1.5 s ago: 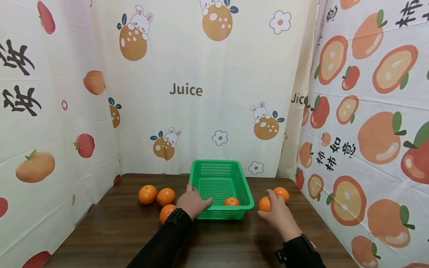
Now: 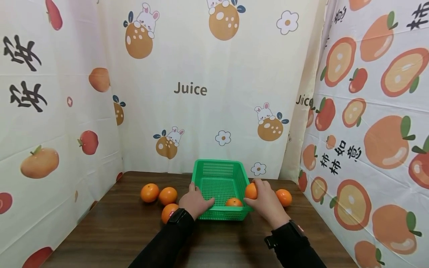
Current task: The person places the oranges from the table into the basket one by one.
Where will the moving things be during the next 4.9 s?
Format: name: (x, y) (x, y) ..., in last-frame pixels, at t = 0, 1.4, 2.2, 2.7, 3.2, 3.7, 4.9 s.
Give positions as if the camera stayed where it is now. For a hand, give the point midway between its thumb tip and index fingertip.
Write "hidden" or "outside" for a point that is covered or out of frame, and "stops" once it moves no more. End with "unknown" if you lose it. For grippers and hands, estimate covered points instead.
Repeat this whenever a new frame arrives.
orange: (253, 192) (246, 187) (238, 187) (234, 188) (233, 190) (233, 190) (226, 191)
right hand: (249, 192) (242, 187) (233, 187) (229, 189) (228, 192) (227, 193) (220, 195)

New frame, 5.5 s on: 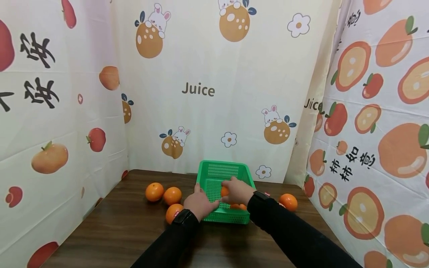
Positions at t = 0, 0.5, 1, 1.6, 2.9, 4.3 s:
orange: (227, 193) (225, 195) (223, 199) (222, 202) stops
right hand: (220, 195) (218, 196) (216, 202) (214, 205) (212, 207) (214, 203)

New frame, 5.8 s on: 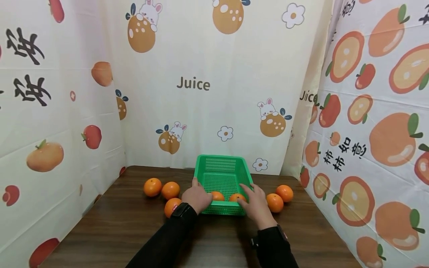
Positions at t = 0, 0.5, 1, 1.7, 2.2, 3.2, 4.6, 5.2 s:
orange: (274, 203) hidden hidden hidden (270, 202) (269, 203) (268, 192) (265, 188)
right hand: (240, 194) (258, 186) (265, 188) (266, 196) (263, 203) (262, 205) (263, 192) (260, 186)

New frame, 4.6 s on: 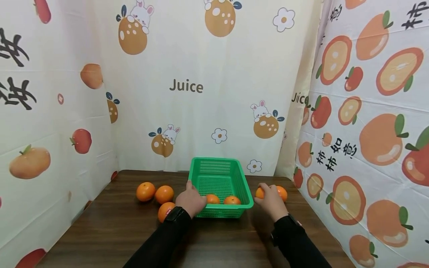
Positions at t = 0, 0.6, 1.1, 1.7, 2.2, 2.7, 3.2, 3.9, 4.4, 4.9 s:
orange: (263, 194) (259, 189) (254, 183) (247, 182) (244, 183) (241, 182) (238, 185) (234, 186) stops
right hand: (258, 194) (255, 188) (250, 181) (242, 180) (239, 181) (235, 182) (231, 186) (227, 189) stops

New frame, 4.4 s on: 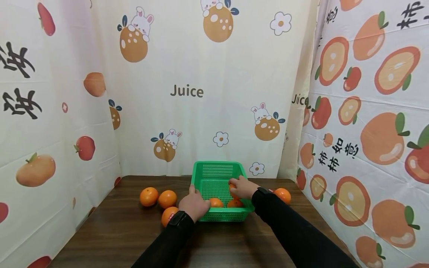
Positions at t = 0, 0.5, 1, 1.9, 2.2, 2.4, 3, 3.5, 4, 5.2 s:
right hand: (230, 189) (229, 191) (229, 192) (230, 194) (231, 194) (230, 194) (230, 194) (232, 194) (235, 193) (254, 206)

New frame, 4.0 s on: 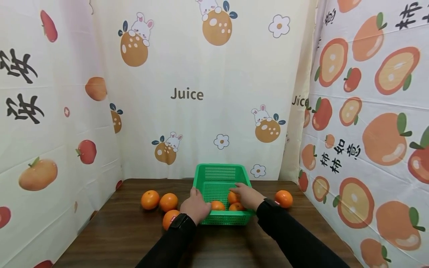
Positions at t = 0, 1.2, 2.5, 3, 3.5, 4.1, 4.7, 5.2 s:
right hand: (235, 195) (255, 208) (271, 202) (276, 195) (278, 193) (279, 194) (279, 197) (277, 203)

